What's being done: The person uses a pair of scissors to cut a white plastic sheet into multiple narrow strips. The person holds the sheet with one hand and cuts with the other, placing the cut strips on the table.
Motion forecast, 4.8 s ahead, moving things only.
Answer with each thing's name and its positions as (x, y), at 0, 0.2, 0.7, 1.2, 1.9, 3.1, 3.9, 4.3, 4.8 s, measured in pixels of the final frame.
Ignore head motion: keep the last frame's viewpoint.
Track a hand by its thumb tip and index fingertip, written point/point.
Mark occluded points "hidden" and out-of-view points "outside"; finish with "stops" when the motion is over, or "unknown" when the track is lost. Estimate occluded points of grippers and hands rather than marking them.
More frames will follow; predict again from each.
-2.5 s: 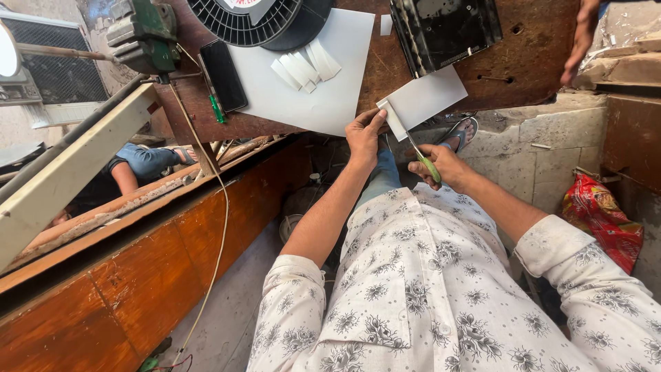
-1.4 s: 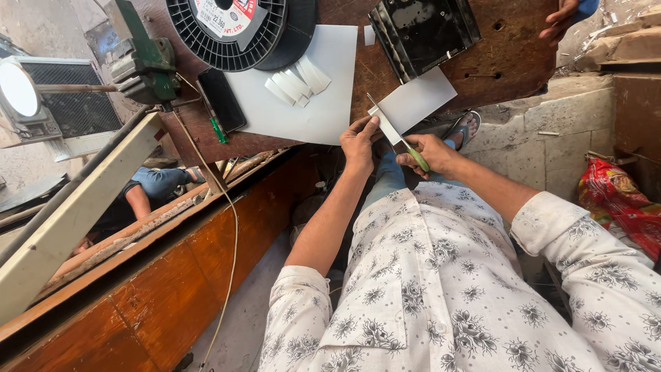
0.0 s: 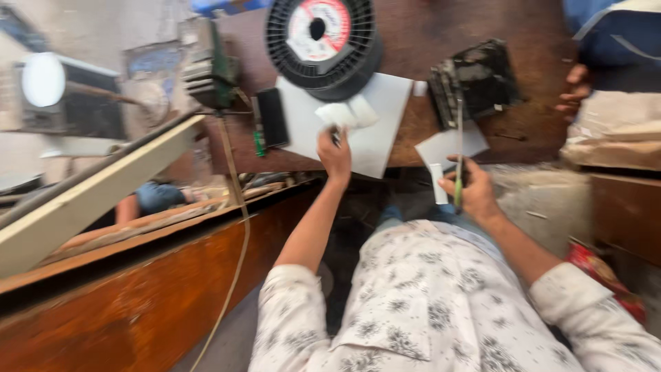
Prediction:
green-handled scissors: (459, 163) (468, 162) (451, 147) (439, 168) (419, 161) (432, 207) (426, 206) stops
small white plastic sheet: (451, 145) (451, 145) (418, 157) (419, 149) (422, 148) (426, 149) stops
white plastic template strip: (438, 184) (449, 183) (442, 170) (430, 193) (412, 186) stops
left hand: (345, 129)/(338, 130) (427, 176)/(422, 179) (409, 172)/(410, 178) (404, 165)/(405, 166) (406, 179)/(406, 177) (402, 174)/(404, 174) stops
right hand: (440, 180)/(447, 157) (449, 180)/(458, 155) (440, 163)/(446, 136) (429, 191)/(432, 166) (413, 184)/(416, 162) (426, 225)/(424, 211) (421, 223)/(420, 206) stops

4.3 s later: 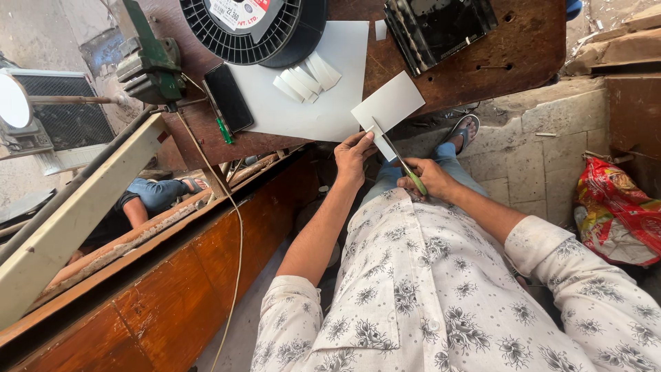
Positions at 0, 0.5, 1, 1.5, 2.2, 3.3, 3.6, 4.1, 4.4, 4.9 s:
green-handled scissors: (403, 163) (403, 165) (406, 169) (400, 158) (395, 155) (380, 133) (385, 110) (414, 98) (407, 102) (388, 105)
small white plastic sheet: (388, 103) (388, 104) (394, 106) (392, 102) (389, 102) (392, 93) (391, 91) (391, 87) (386, 94) (382, 107)
white plastic template strip: (382, 144) (382, 145) (377, 133) (376, 129) (373, 129) (371, 129) (371, 136) (392, 121) (402, 95) (391, 108)
narrow white plastic strip: hidden hidden hidden hidden hidden (359, 107) (359, 113) (315, 70) hidden hidden
left hand: (370, 135)/(372, 132) (371, 135)/(373, 133) (363, 123)/(365, 120) (362, 121)/(364, 117) (360, 119)/(361, 116) (358, 115)/(363, 116) (360, 118)/(363, 120) (331, 69)/(324, 69) (382, 125)/(385, 134) (385, 125)/(389, 125)
right hand: (397, 184)/(394, 165) (395, 185)/(392, 166) (398, 188)/(396, 166) (391, 175)/(390, 158) (385, 173)/(383, 152) (372, 158)/(373, 131) (370, 139)/(373, 108) (394, 124)/(402, 97) (411, 114)/(412, 86) (410, 113)/(393, 95)

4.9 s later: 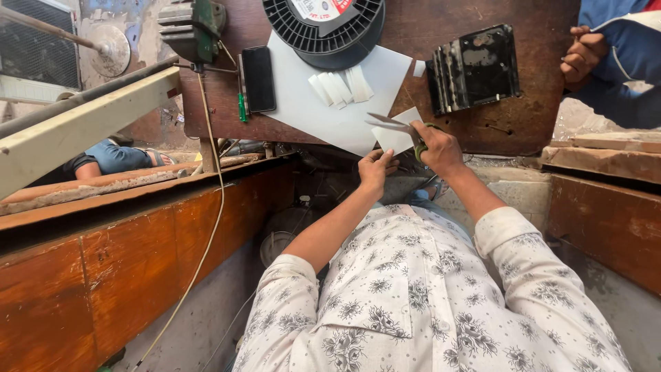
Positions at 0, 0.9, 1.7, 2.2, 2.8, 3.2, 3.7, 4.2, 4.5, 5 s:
green-handled scissors: (406, 129) (426, 176) (407, 169) (406, 171) (407, 183) (409, 181) (406, 174) (402, 162) (399, 157) (400, 151)
small white plastic sheet: (396, 132) (399, 109) (408, 105) (405, 107) (406, 120) (407, 120) (411, 123) (410, 125) (407, 121) (411, 117)
white plastic template strip: (410, 132) (388, 145) stops
left hand: (390, 150)/(391, 152) (379, 133)/(381, 130) (384, 130)/(386, 128) (383, 133)/(385, 131) (377, 128)/(379, 124) (380, 127)/(381, 123) (383, 129)/(384, 126) (381, 132)/(382, 129) (380, 129)/(381, 128) (384, 127)/(386, 127)
right hand: (422, 142)/(414, 122) (410, 201)/(419, 172) (398, 189)/(396, 166) (396, 192)/(394, 167) (397, 204)/(397, 180) (400, 202)/(398, 178) (397, 194)/(394, 174) (392, 181)/(389, 162) (390, 174)/(388, 156) (391, 168)/(391, 145)

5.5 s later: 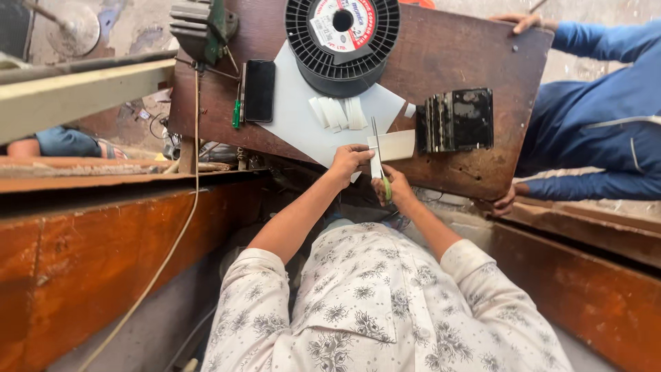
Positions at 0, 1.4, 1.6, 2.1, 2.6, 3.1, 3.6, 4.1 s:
green-handled scissors: (381, 168) (396, 143) (384, 142) (416, 157) (414, 158) (418, 152) (412, 185) (392, 184)
small white plastic sheet: (395, 146) (386, 148) (386, 148) (385, 151) (393, 142) (396, 138) (388, 127) (399, 120)
white plastic template strip: (375, 162) hidden hidden (395, 166) (386, 166) (390, 171) (376, 160) (382, 155)
left hand: (372, 153)/(373, 152) (375, 176)/(375, 183) (371, 174)/(372, 181) (372, 170)/(373, 167) (380, 160)/(381, 158) (379, 159)/(381, 156) (370, 146)/(371, 144) (378, 138)/(378, 135)
right hand: (372, 179)/(371, 171) (399, 162)/(406, 139) (395, 162)/(395, 139) (395, 171)/(409, 155) (394, 166)/(400, 156) (394, 160)/(411, 146) (392, 203)/(404, 181) (382, 210)/(381, 184)

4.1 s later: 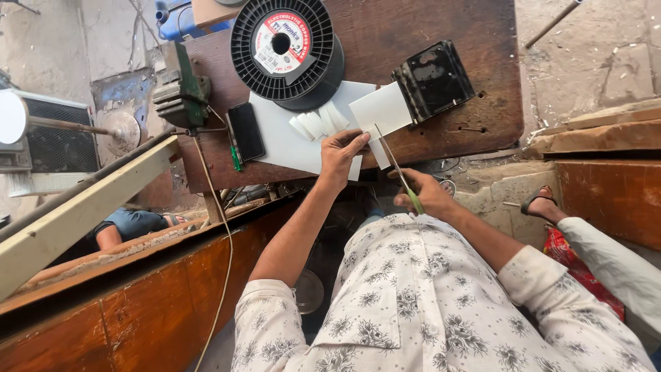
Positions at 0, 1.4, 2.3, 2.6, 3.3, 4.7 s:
green-handled scissors: (400, 174) (396, 178) (398, 178) (398, 179) (396, 175) (401, 145)
small white plastic sheet: (381, 111) (386, 124) (391, 128) stops
left hand: (366, 136)/(368, 132) (362, 131)/(364, 126) (368, 136)/(370, 132) (364, 133)/(367, 128) (366, 135)/(367, 131) (353, 138)/(352, 139)
right hand: (395, 204)/(391, 176) (392, 209)/(389, 182) (390, 203)/(387, 178) (392, 206)/(388, 180) (389, 201)/(384, 175) (384, 156)/(390, 135)

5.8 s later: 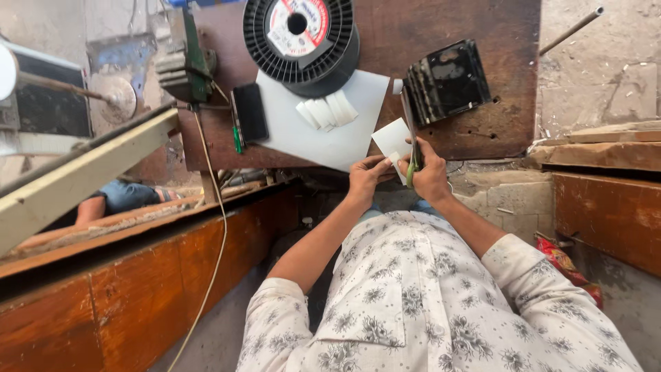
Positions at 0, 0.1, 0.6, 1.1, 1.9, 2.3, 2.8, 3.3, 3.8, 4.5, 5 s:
green-handled scissors: (414, 145) (417, 147) (416, 138) (408, 178) (401, 177) (403, 181) (401, 169) (398, 171) (399, 164) (413, 143) (390, 146)
small white plastic sheet: (393, 139) (394, 140) (394, 131) (388, 115) (387, 117) (392, 124) (395, 124) (393, 130) (399, 133) (402, 136) (395, 149)
white plastic template strip: (401, 169) (402, 171) (392, 164) (384, 149) (387, 152) (380, 136) (384, 139) (382, 144) (388, 148) (396, 162) (393, 160)
narrow white plastic strip: hidden hidden hidden hidden hidden hidden hidden hidden (380, 130) (373, 147) hidden
left hand: (388, 164)/(391, 161) (388, 159)/(391, 156) (385, 151)/(387, 147) (377, 135)/(378, 131) (379, 138)/(378, 136) (370, 125)/(370, 121) (374, 127)/(374, 122) (374, 131)/(374, 128) (379, 135)/(379, 132) (369, 131)/(367, 134) (391, 171)/(394, 174)
right hand: (400, 164)/(410, 140) (401, 163)/(412, 139) (395, 158)/(409, 136) (401, 203)/(397, 177) (394, 199)/(390, 170) (394, 206)/(392, 180) (396, 197)/(391, 172) (392, 198)/(388, 172) (392, 185)/(390, 164) (398, 156)/(406, 133) (403, 164)/(398, 144)

